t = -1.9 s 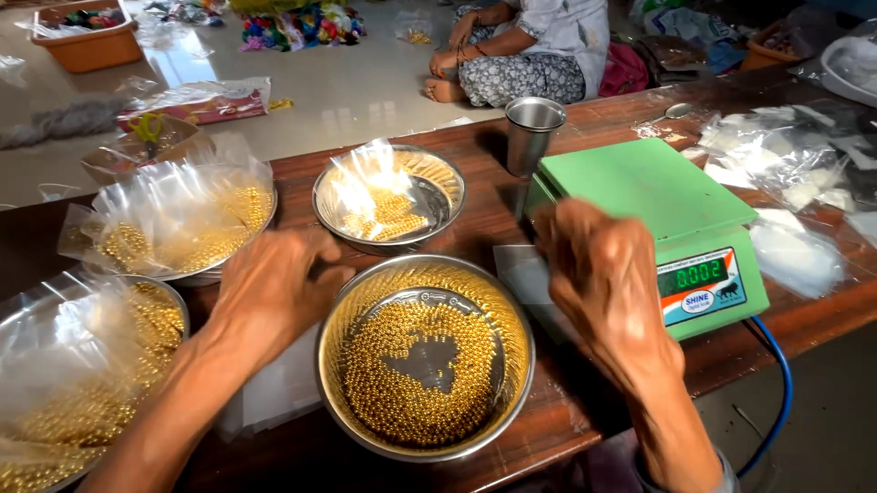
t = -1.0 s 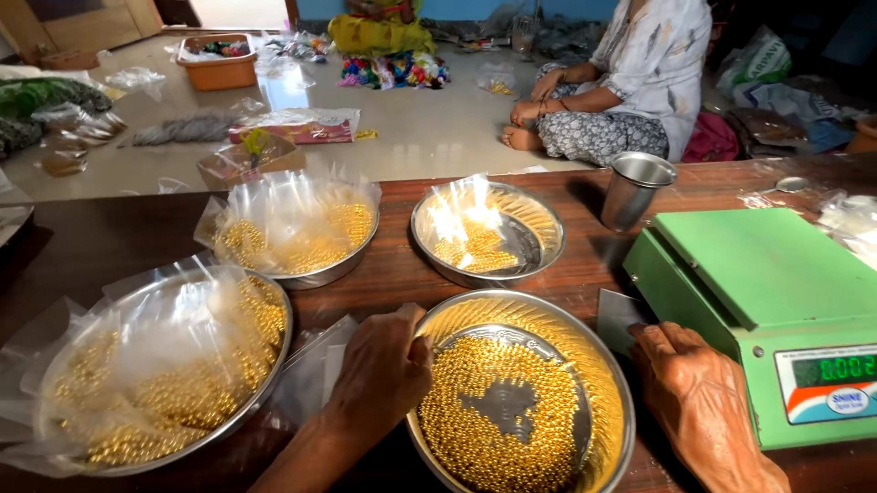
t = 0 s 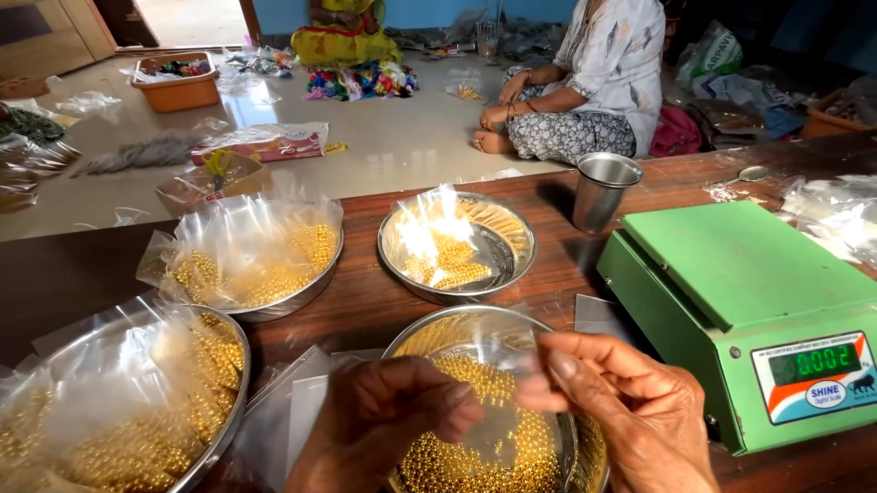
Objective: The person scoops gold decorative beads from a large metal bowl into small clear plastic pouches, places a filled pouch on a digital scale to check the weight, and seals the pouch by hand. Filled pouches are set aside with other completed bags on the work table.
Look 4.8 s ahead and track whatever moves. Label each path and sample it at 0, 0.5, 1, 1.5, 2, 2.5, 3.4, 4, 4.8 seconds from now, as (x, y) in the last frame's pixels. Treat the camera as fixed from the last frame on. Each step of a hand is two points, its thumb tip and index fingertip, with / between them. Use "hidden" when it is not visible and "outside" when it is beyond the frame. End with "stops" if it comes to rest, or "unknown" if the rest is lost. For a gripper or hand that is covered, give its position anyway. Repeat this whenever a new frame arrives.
small clear plastic pouch: (499, 370) (509, 412) (496, 403) (507, 418) (518, 437) (497, 431) (407, 347) (431, 357) (489, 427)
left hand: (458, 400)/(471, 403) (466, 399)/(475, 405) (508, 395)/(485, 328) (468, 387)/(490, 349) (494, 430)/(484, 408) (484, 433)/(490, 377) (396, 371)/(388, 314) (414, 370)/(421, 333) (454, 441)/(447, 419)
right hand: (563, 363)/(546, 345) (550, 413)/(542, 421) (500, 420)/(525, 416) (523, 413)/(527, 395) (545, 423)/(545, 379) (516, 459)/(483, 402) (459, 479)/(446, 454) (498, 490)/(473, 420) (578, 422)/(540, 405)

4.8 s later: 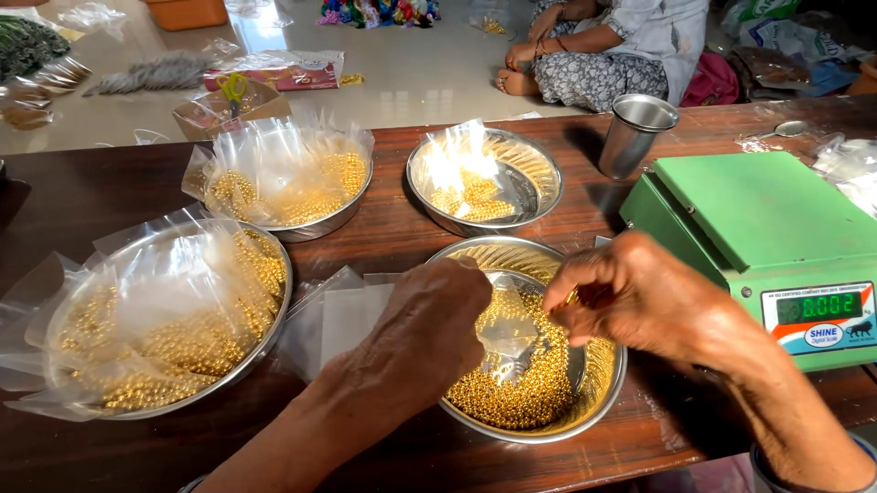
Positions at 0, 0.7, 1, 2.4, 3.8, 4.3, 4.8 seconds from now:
small clear plastic pouch: (504, 322) (515, 332) (496, 307) (461, 250) (501, 297) (482, 283) (500, 295)
left hand: (469, 337)/(464, 317) (491, 332)/(491, 303) (467, 306)/(460, 268) (437, 277)/(440, 251) (469, 298)/(458, 268) (457, 292)/(445, 259) (475, 303)/(464, 263)
right hand: (583, 328)/(550, 312) (573, 323)/(506, 301) (605, 301)/(589, 299) (498, 383)/(488, 369) (604, 363)/(614, 352) (531, 409)/(513, 386) (561, 365)/(549, 357)

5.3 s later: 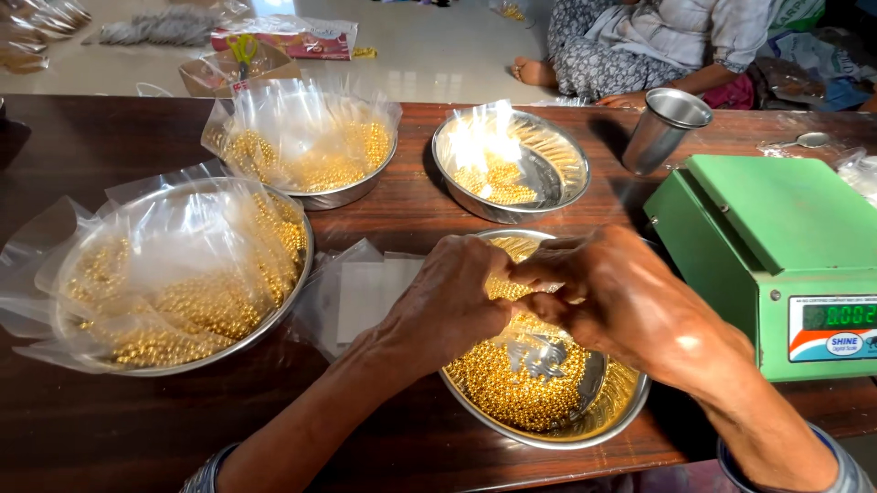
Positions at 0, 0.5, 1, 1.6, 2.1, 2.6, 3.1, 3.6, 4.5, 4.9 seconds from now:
small clear plastic pouch: (518, 301) (514, 269) (517, 265) (530, 311) (532, 305) (541, 280) (553, 296) (565, 312) (761, 262) (751, 243)
left hand: (507, 312)/(498, 278) (470, 257)/(470, 255) (484, 259)/(483, 250) (506, 314)/(500, 276) (497, 293)/(492, 265) (529, 300)/(508, 253) (524, 268)/(545, 278) (541, 295)/(551, 304) (707, 250)/(695, 243) (688, 241)/(675, 250)
right hand: (537, 297)/(521, 276) (632, 340)/(565, 359) (485, 400)/(463, 371) (664, 245)/(589, 254) (582, 342)/(590, 278) (601, 280)/(588, 273) (601, 303)/(592, 289) (607, 325)/(604, 315) (812, 269)/(784, 273) (803, 244)/(786, 264)

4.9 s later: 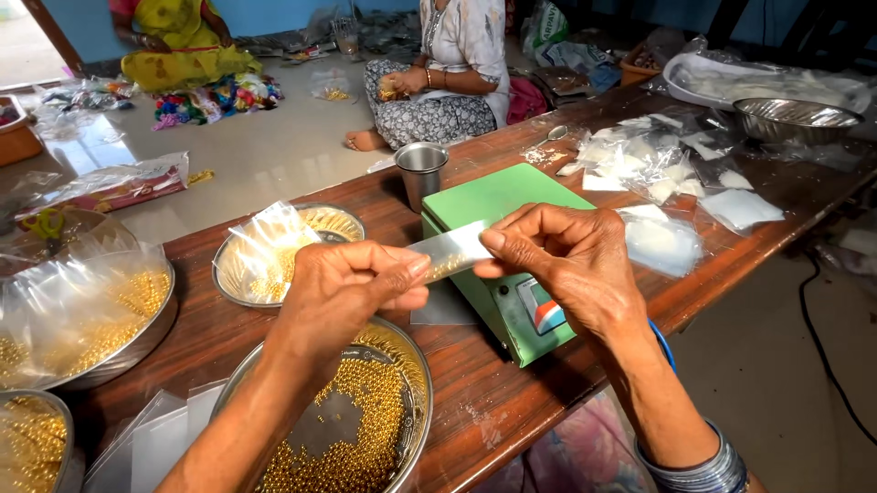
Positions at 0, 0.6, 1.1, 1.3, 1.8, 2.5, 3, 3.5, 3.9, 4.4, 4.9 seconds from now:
small clear plastic pouch: (452, 252) (480, 226) (487, 211) (484, 212) (487, 212) (498, 204) (498, 204) (488, 198) (453, 189) (293, 248) (307, 240)
left hand: (416, 266)/(421, 273) (461, 233)/(464, 221) (477, 225)/(455, 216) (478, 226)/(448, 220) (472, 229)/(442, 222) (389, 289)/(382, 273) (441, 260)/(417, 228) (497, 227)/(459, 197) (434, 152)/(419, 160) (273, 194)/(255, 217) (290, 246)/(283, 241)
right hand: (492, 237)/(494, 253) (519, 219)/(530, 210) (512, 205)/(518, 198) (513, 207)/(523, 201) (525, 199)/(543, 191) (746, 287)/(740, 294) (786, 293)/(778, 297) (775, 307)/(765, 316) (582, 240)/(594, 215) (323, 230)/(323, 205) (321, 215)/(323, 215)

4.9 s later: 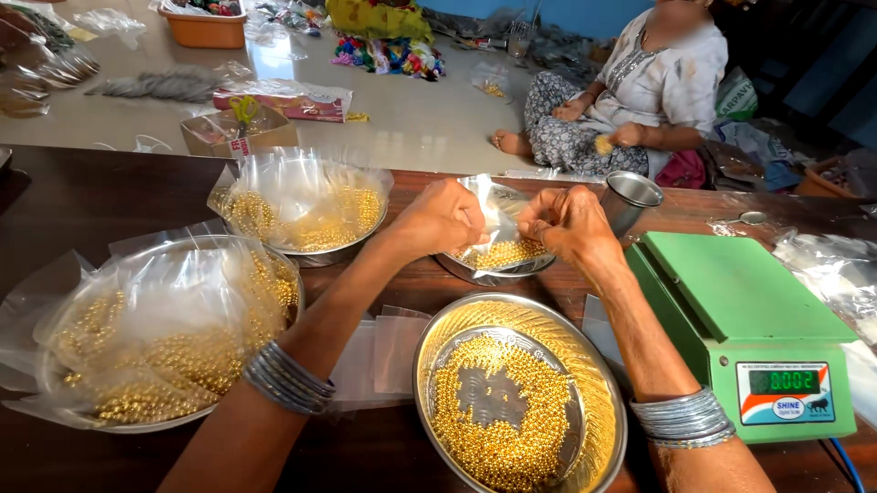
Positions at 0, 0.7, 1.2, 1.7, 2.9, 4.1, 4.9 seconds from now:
small clear plastic pouch: (504, 244) (488, 251) (485, 258) stops
small clear plastic pouch: (600, 326) (600, 326) (600, 326) (605, 336) (523, 359) (512, 396) (510, 395)
left hand: (485, 242)/(478, 235) (461, 236)/(459, 231) (503, 239)/(488, 207) (486, 303)/(477, 298) (509, 363)/(516, 326) (526, 369)/(496, 362) (505, 371)/(466, 384)
right hand: (522, 226)/(524, 227) (512, 254)/(520, 247) (643, 292)/(634, 278) (603, 375)/(591, 360) (549, 393)/(535, 394) (518, 395)/(541, 391) (511, 419)/(529, 376)

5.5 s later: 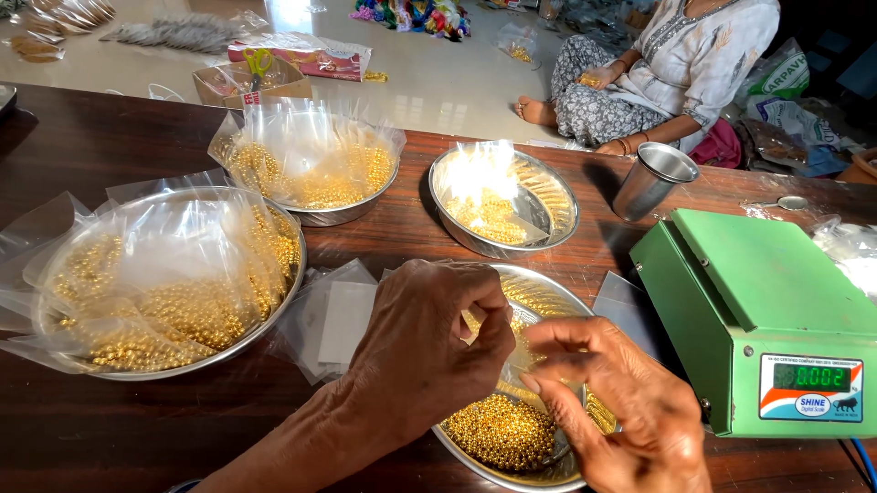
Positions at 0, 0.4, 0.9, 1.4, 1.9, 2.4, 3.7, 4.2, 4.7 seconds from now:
small clear plastic pouch: (518, 353) (508, 351) (507, 334) (523, 334) (522, 331) (540, 333) (506, 273) (463, 251) (470, 252)
left hand: (508, 325)/(490, 328) (512, 327)/(472, 330) (468, 324)/(470, 306) (491, 348)/(522, 306) (498, 375)/(526, 299) (511, 372)/(531, 287) (456, 298)/(489, 240) (428, 255)/(453, 210) (439, 256)/(460, 217)
right hand: (535, 384)/(541, 368) (526, 377)/(530, 349) (535, 374)/(540, 349) (543, 372)/(544, 343) (523, 399)/(520, 362) (590, 423)/(554, 344) (542, 454)/(515, 412) (522, 439)/(515, 336) (477, 422)/(450, 350)

